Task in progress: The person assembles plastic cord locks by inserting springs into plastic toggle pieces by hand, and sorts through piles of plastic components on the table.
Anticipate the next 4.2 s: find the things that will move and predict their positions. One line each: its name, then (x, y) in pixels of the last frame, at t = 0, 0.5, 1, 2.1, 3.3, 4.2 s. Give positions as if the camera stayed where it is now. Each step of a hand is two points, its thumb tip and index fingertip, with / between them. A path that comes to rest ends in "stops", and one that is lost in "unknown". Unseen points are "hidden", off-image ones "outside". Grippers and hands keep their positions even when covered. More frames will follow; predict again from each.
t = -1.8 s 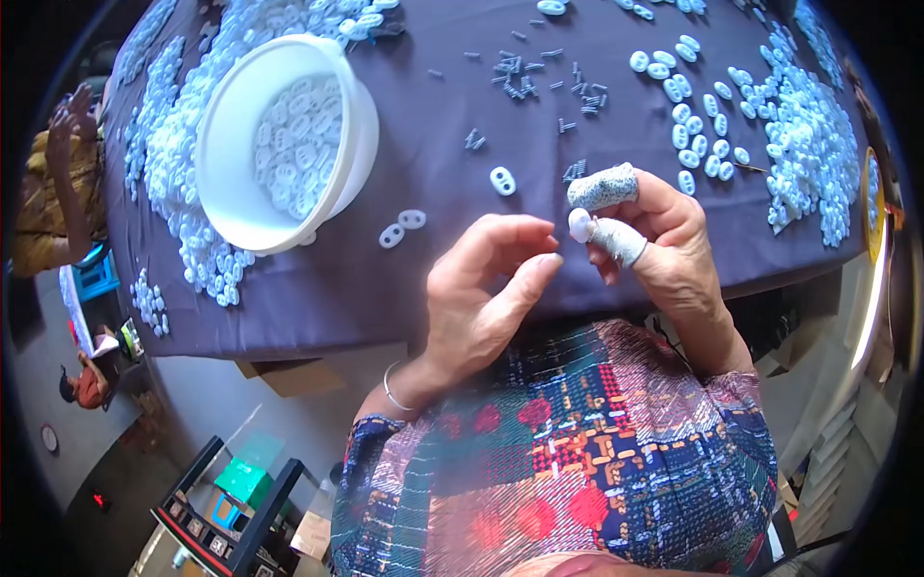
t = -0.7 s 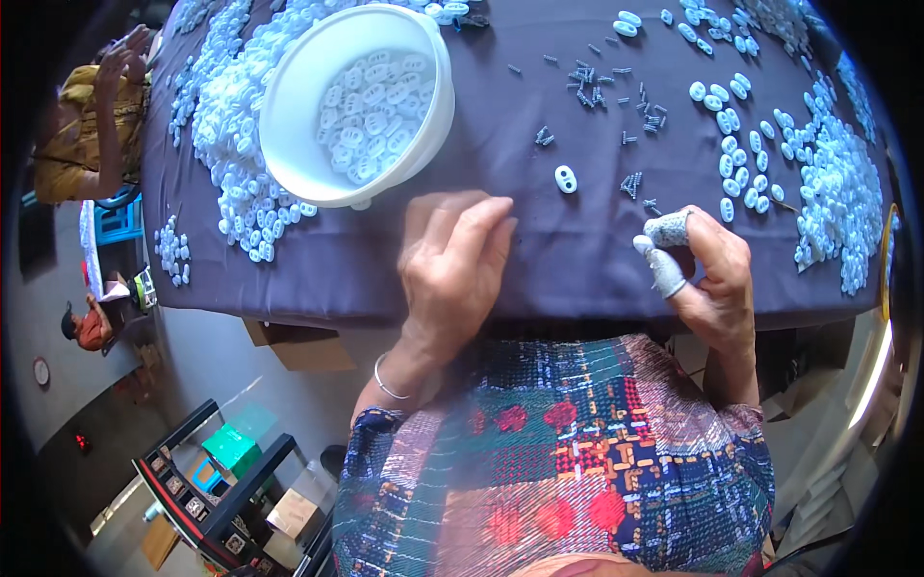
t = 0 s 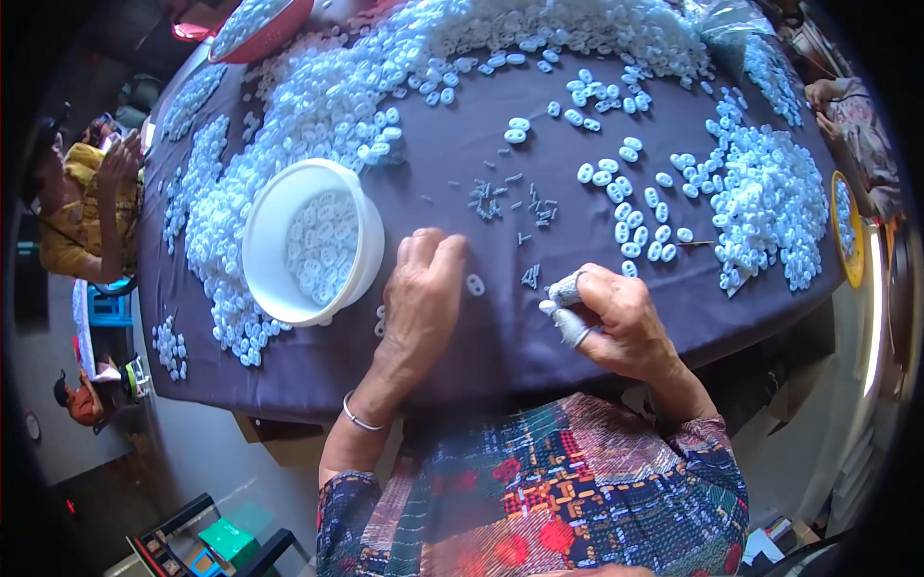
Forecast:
white oval plastic cord lock: (547, 306) (572, 254) (566, 238) (573, 259) stops
white oval plastic cord lock: hidden hidden hidden hidden (598, 173) (571, 285)
left hand: (453, 261)/(456, 241) (465, 262)/(464, 251) (466, 254)/(463, 244) (466, 279)/(461, 267) (469, 268)/(460, 261) (530, 287)/(526, 274)
right hand: (558, 313)/(566, 303) (583, 259)/(595, 252) (580, 245)/(587, 240) (604, 130)/(614, 123) (603, 184)/(602, 177) (577, 288)/(573, 278)

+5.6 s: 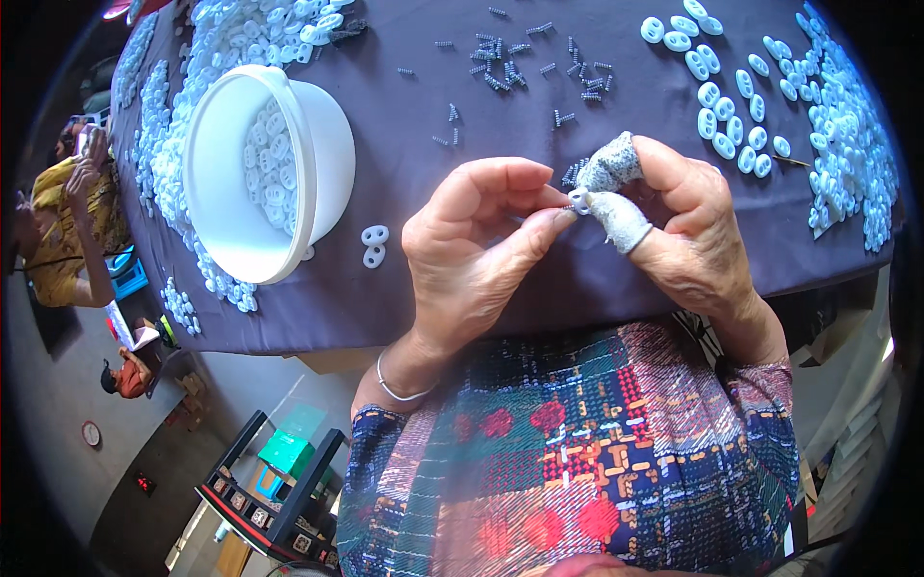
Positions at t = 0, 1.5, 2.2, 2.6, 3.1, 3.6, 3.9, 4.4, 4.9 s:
small metal spring: (569, 205) (555, 202) (564, 196) (565, 186) (559, 184) (526, 197) (540, 202) (566, 212) (568, 214)
left hand: (563, 220)/(539, 168) (558, 219)/(541, 183) (553, 216)/(524, 152) (553, 209)/(540, 169) (536, 202)/(538, 179) (511, 205)/(518, 186) (509, 207)/(505, 180) (550, 222)/(533, 175) (558, 226)/(538, 178)
right hand: (599, 206)/(597, 193) (583, 200)/(580, 194) (591, 196)/(591, 199) (588, 192)/(585, 189) (584, 193)/(581, 185) (592, 193)/(590, 183) (591, 201)/(589, 190) (592, 209)/(590, 195) (596, 213)/(599, 202)

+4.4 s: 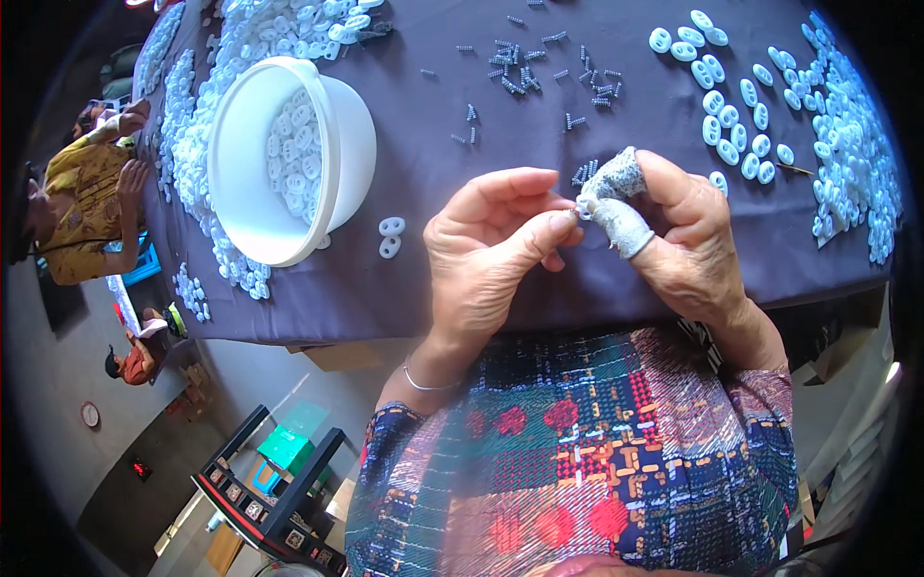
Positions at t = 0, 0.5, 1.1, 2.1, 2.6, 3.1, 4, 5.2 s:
left hand: (560, 220)/(545, 175) (567, 223)/(550, 179) (568, 221)/(550, 181) (565, 217)/(550, 177) (561, 211)/(557, 198) (543, 210)/(551, 206) (559, 218)/(553, 212) (553, 206)/(550, 201)

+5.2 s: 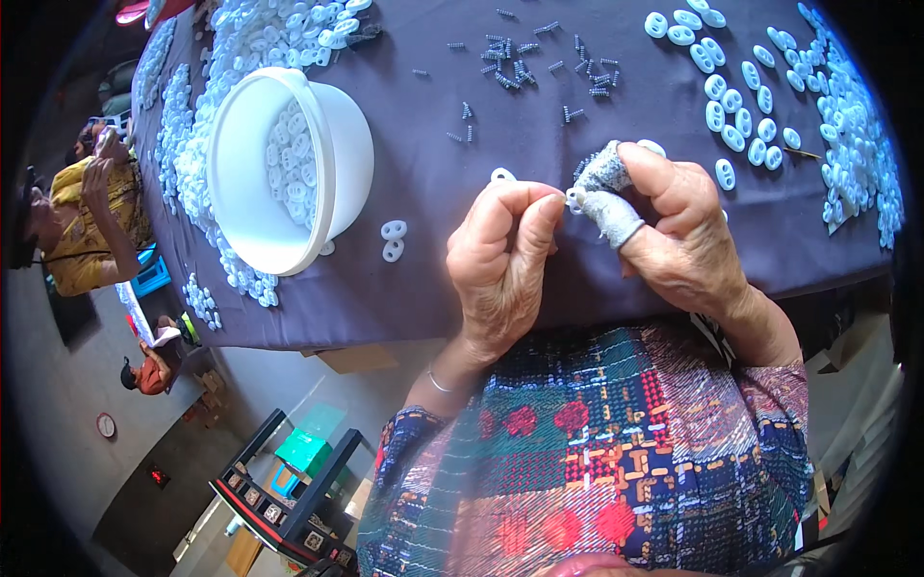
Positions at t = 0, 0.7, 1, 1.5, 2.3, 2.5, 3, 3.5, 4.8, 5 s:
white oval plastic cord lock: (573, 201) (573, 202) (572, 203) (575, 196) (578, 189) (611, 188) (607, 202) (600, 221) stops
left hand: (556, 202)/(553, 197) (558, 203)/(550, 201) (558, 207)/(549, 205) (556, 197)/(557, 195) (561, 207)/(564, 192) (594, 216)/(590, 198) (599, 230)/(594, 211) (578, 227)/(582, 217) (542, 238)/(530, 232) (550, 237)/(552, 221)
right hand: (591, 203)/(594, 194) (590, 204)/(594, 195) (589, 206)/(591, 200) (589, 205)/(590, 200) (594, 190)/(590, 184) (624, 197)/(614, 167) (622, 220)/(612, 188) (615, 227)/(611, 203) (620, 226)/(627, 226) (620, 229)/(622, 224)

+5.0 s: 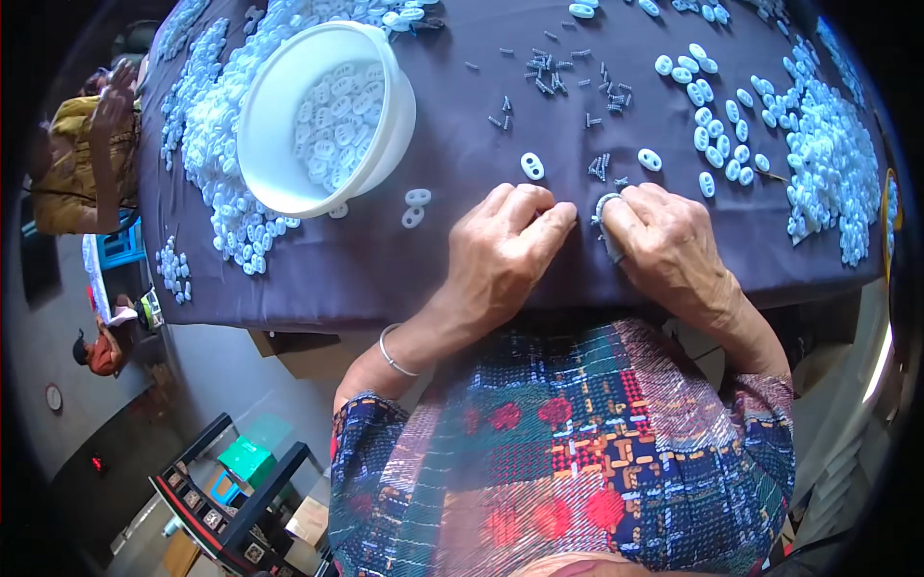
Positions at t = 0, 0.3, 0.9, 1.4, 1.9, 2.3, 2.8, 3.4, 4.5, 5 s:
white oval plastic cord lock: (595, 219) (601, 221) (569, 209) (569, 205) (566, 214) (565, 218) (563, 212) (566, 201) (561, 209) (563, 201)
left hand: (554, 229)/(560, 212) (555, 228)/(566, 209) (549, 227)/(541, 195) (548, 220)/(532, 182) (551, 224)/(535, 187) (552, 228)/(538, 195) (549, 223)/(529, 184) (553, 223)/(531, 178) (553, 218)/(547, 211) (553, 218)/(547, 207)
right hand: (616, 226)/(619, 221) (622, 233)/(623, 218) (591, 218)/(596, 203) (591, 217)/(594, 198) (586, 226)/(589, 205) (588, 231)/(593, 211) (582, 219)/(589, 211) (585, 203)/(584, 199) (585, 215)/(590, 205) (584, 207)/(590, 201)

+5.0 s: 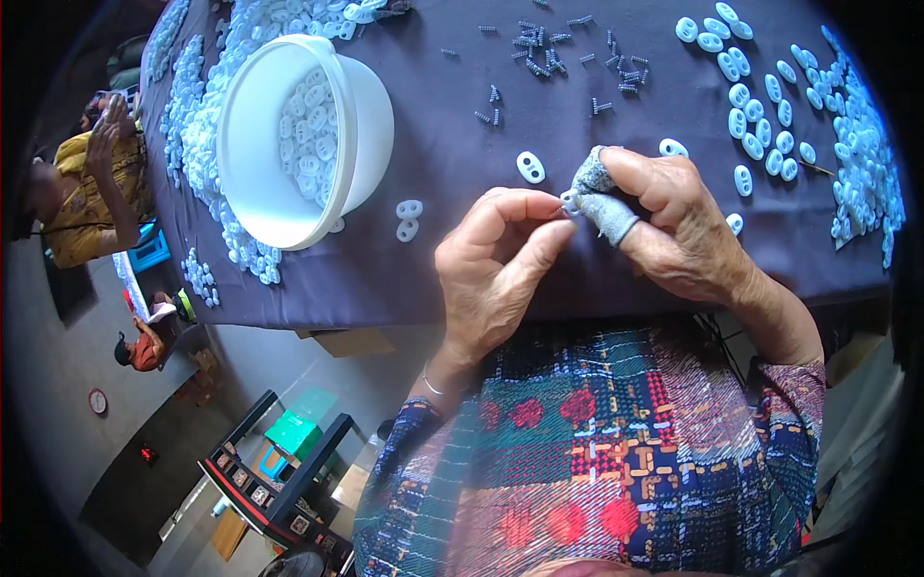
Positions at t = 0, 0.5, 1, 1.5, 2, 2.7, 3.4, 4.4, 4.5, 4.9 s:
white oval plastic cord lock: (570, 202) (568, 204) (570, 200) (545, 205) (688, 124) (705, 17) hidden hidden hidden hidden
white oval plastic cord lock: hidden hidden hidden hidden hidden hidden hidden hidden outside (599, 190)
left hand: (559, 222)/(553, 208) (557, 224)/(554, 210) (557, 214)/(557, 204) (533, 222)/(534, 212) (537, 229)/(537, 224) (565, 245)/(567, 229) (576, 258)/(574, 242) (582, 253)/(581, 238) (580, 251)/(578, 237) (556, 243)/(556, 231)
right hand: (595, 208)/(602, 201) (594, 209)/(600, 202) (595, 207)/(601, 201) (579, 218)/(579, 209) (702, 136)/(706, 128) (713, 34)/(712, 20) outside outside (671, 20)/outside (647, 212)/(622, 201)

